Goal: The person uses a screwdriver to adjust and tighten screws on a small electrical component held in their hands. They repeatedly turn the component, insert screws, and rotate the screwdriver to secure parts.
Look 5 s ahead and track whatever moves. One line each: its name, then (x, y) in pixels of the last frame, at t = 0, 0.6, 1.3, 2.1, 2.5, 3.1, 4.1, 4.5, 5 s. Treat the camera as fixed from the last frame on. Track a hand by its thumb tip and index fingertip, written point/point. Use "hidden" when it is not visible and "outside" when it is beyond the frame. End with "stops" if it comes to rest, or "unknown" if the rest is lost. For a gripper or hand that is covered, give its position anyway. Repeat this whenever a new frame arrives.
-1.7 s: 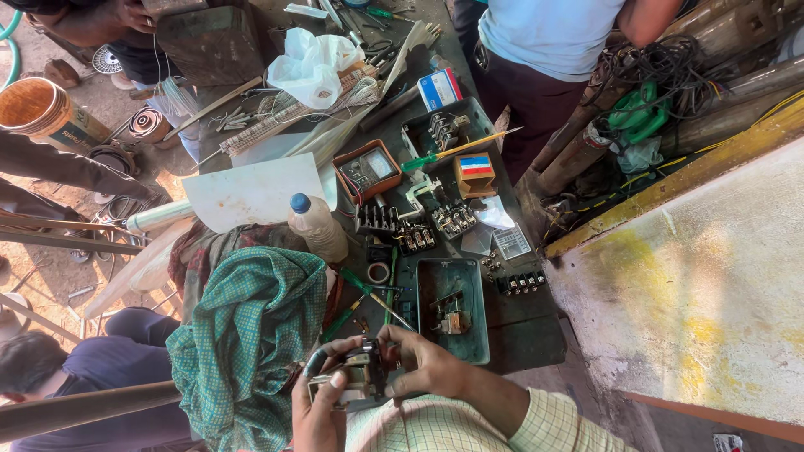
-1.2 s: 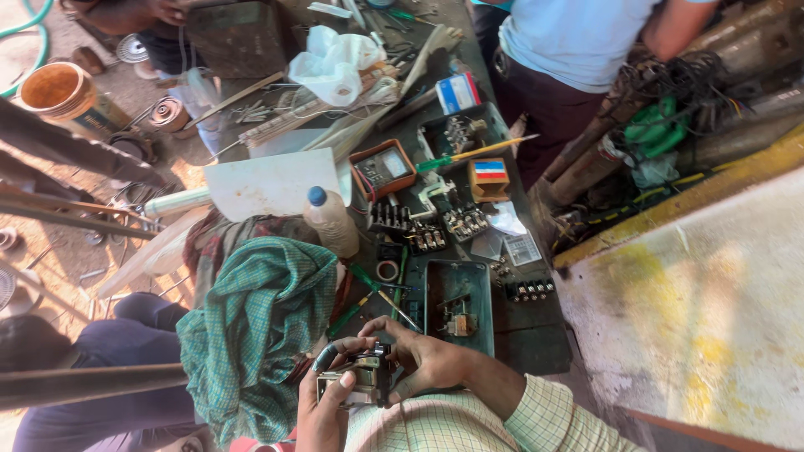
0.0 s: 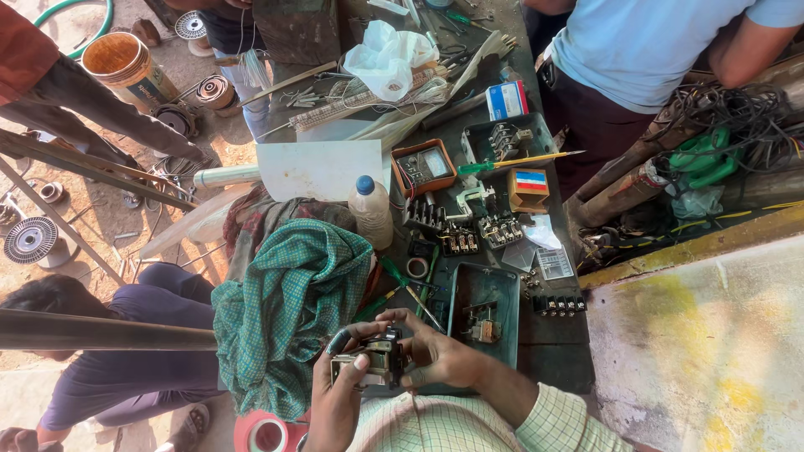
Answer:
black and metal contactor assembly: (373, 358) (366, 352) (330, 375) (331, 374) (329, 373) (358, 359) (381, 363) (371, 355) (355, 361)
left hand: (363, 354)/(373, 327) (352, 350)/(363, 320) (316, 374)/(323, 341) (308, 376)/(319, 347) (309, 376)/(320, 346) (322, 344)/(348, 322) (346, 331)/(377, 322) (327, 330)/(358, 323) (308, 345)/(341, 329)
right hand: (403, 384)/(380, 315) (412, 351)/(400, 323) (392, 305)/(402, 295) (394, 308)/(404, 301) (411, 305)/(412, 308) (401, 370)/(399, 361) (430, 385)/(411, 383) (424, 379)/(400, 374) (420, 299)/(430, 290)

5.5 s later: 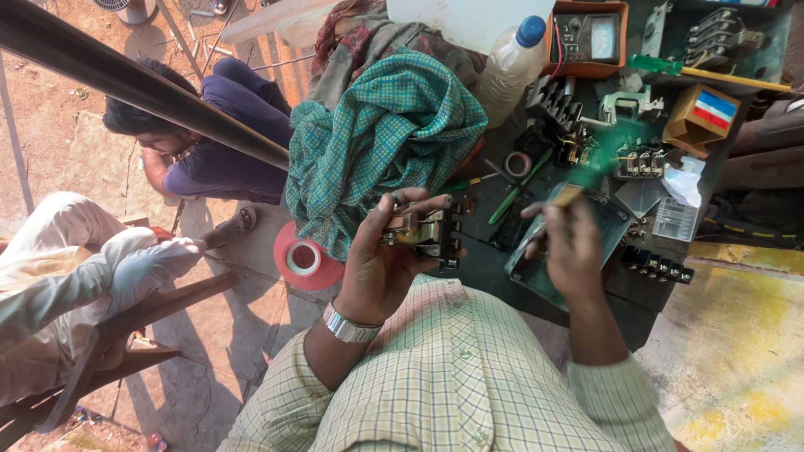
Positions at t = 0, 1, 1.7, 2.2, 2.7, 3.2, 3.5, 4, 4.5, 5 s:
black and metal contactor assembly: (426, 232) (458, 239) (453, 242) (454, 246) (456, 252) (449, 246) (448, 247) (424, 243) (394, 264) (432, 273)
green-handled screwdriver: (574, 186) (646, 349) (645, 353) (627, 346) (610, 370) (650, 348) (634, 358) (591, 214) (491, 186) (497, 186)
left hand: (381, 197)/(421, 194) (429, 211)/(460, 196) (423, 213)/(459, 201) (430, 221)/(461, 204) (442, 240)/(461, 212) (429, 232)/(450, 207) (428, 234)/(451, 209) (396, 236)/(425, 205) (389, 254)/(399, 234) (417, 270)/(419, 282)
right hand: (550, 204)/(546, 196) (530, 297)/(552, 288) (536, 309)/(553, 297) (521, 303)/(536, 293) (507, 299)/(526, 298) (540, 302)/(560, 292) (522, 302)/(544, 293) (541, 244)/(542, 242) (479, 221)/(492, 201) (439, 299)/(441, 240)

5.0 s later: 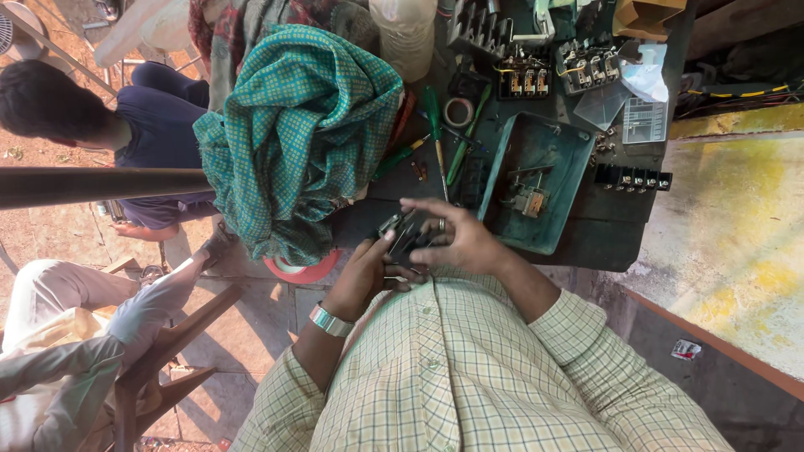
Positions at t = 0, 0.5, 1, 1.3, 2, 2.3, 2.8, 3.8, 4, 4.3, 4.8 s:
black and metal contactor assembly: (404, 239) (395, 224) (403, 234) (404, 226) (407, 239) (407, 238) (413, 252) (404, 259) (392, 253) (379, 248) (382, 207)
small copper contact strip: (423, 171) (434, 174) (444, 177) (450, 178) (436, 226) (430, 230) (433, 241) hidden hidden hidden hidden
left hand: (390, 239)/(398, 249) (390, 222)/(395, 230) (388, 211)/(391, 199) (406, 212)/(418, 206) (411, 215)/(419, 217) (413, 218)/(420, 220) (418, 232)/(426, 234) (404, 241)/(413, 247) (388, 231)/(399, 233) (377, 233)/(386, 226) (376, 192)/(382, 185)
right hand: (414, 265)/(404, 203) (432, 206)/(434, 169) (440, 180)/(445, 171) (458, 186)/(451, 173) (451, 234)/(449, 226) (448, 237)/(443, 228) (442, 246)/(439, 232) (436, 251)/(437, 242) (435, 219)/(430, 207) (420, 165)/(426, 155) (422, 160)/(422, 149)

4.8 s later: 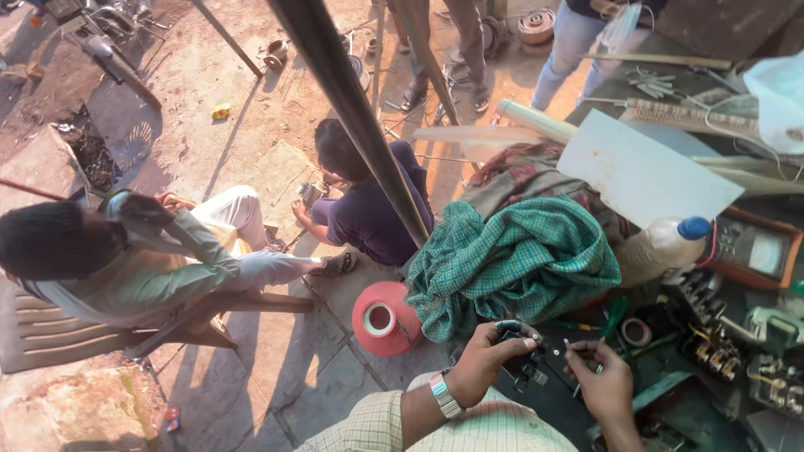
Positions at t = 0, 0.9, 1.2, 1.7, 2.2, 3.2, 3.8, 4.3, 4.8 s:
black and metal contactor assembly: (524, 357) (532, 374) (532, 379) (531, 383) (529, 396) (538, 385) (514, 345) (502, 344) (482, 351)
small copper contact strip: hidden (556, 362) (556, 371) (562, 374) (563, 375) (564, 376) hidden hidden hidden
small copper contact strip: (568, 345) (571, 386) (571, 391) (574, 396) (569, 417) (573, 395) hidden hidden hidden
left hand: (530, 343)/(536, 341) (533, 360)/(545, 359) (535, 373)/(549, 365) (543, 379)/(553, 371) (534, 395)/(543, 383) (529, 390)/(547, 366) (529, 361)/(511, 342) (497, 365)/(488, 346) (477, 369)/(466, 353)
right hand: (565, 349)/(569, 340) (579, 407)/(590, 401) (573, 412)/(588, 407) (578, 418)/(601, 420) (554, 425)/(574, 435) (629, 430)/(610, 416) outside (773, 439)/outside outside

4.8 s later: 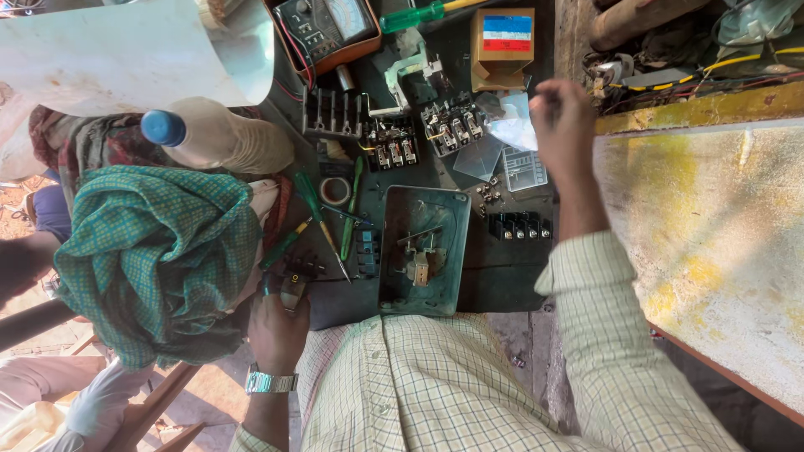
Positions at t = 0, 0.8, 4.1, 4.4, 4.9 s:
black and metal contactor assembly: (294, 282) (299, 278) (306, 271) stops
small cardboard box with striped label: (502, 46) (496, 51) (511, 31) stops
small clear plastic packet: hidden (530, 86) hidden (340, 413) (363, 361)
left hand: (306, 298)/(283, 301) (314, 295)/(288, 299) outside (334, 431)/(325, 417) (339, 388)/(338, 376)
right hand: (522, 101)/(531, 83) (546, 66)/(549, 64) unknown

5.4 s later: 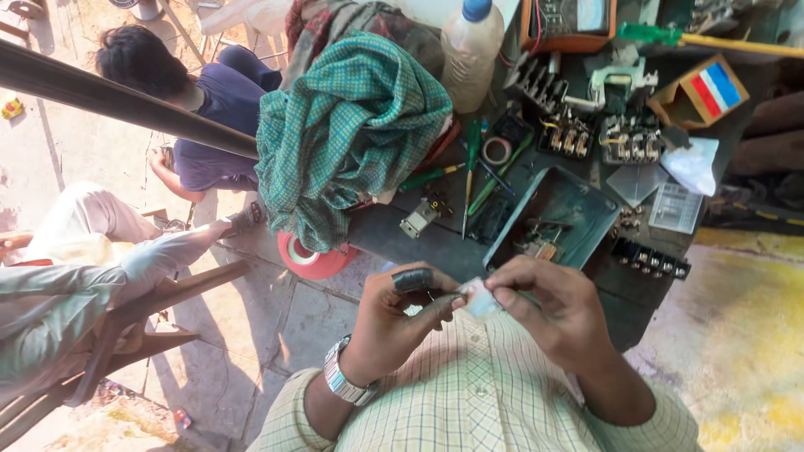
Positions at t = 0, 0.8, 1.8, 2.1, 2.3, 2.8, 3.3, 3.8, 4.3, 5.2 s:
black and metal contactor assembly: (423, 215) (423, 215) (423, 215) (423, 215) (423, 215) (423, 215) (423, 215) (407, 223) (425, 224) (460, 245)
small clear plastic packet: (479, 296) (468, 286) (451, 246) (484, 235) (659, 147) (643, 163) hidden hidden hidden hidden
small copper contact strip: hidden hidden hidden hidden hidden hidden hidden (622, 231) (522, 246) (480, 265)
left hand: (460, 302)/(460, 293) (468, 278)/(475, 266) (448, 241)/(451, 230) (448, 232)/(449, 213) (457, 229)/(460, 208) (462, 235)/(467, 213) (457, 209)/(458, 188) (431, 245)/(410, 235) (427, 247)/(434, 192) (457, 264)/(471, 200)
right hand: (499, 296)/(493, 285) (472, 266)/(472, 267) (488, 240)/(478, 245) (511, 233)/(505, 231) (638, 186)/(636, 188) (636, 205)/(643, 201) (654, 220)/(653, 217) (646, 239)/(648, 222) (543, 256)/(543, 238) (501, 270)/(511, 257)

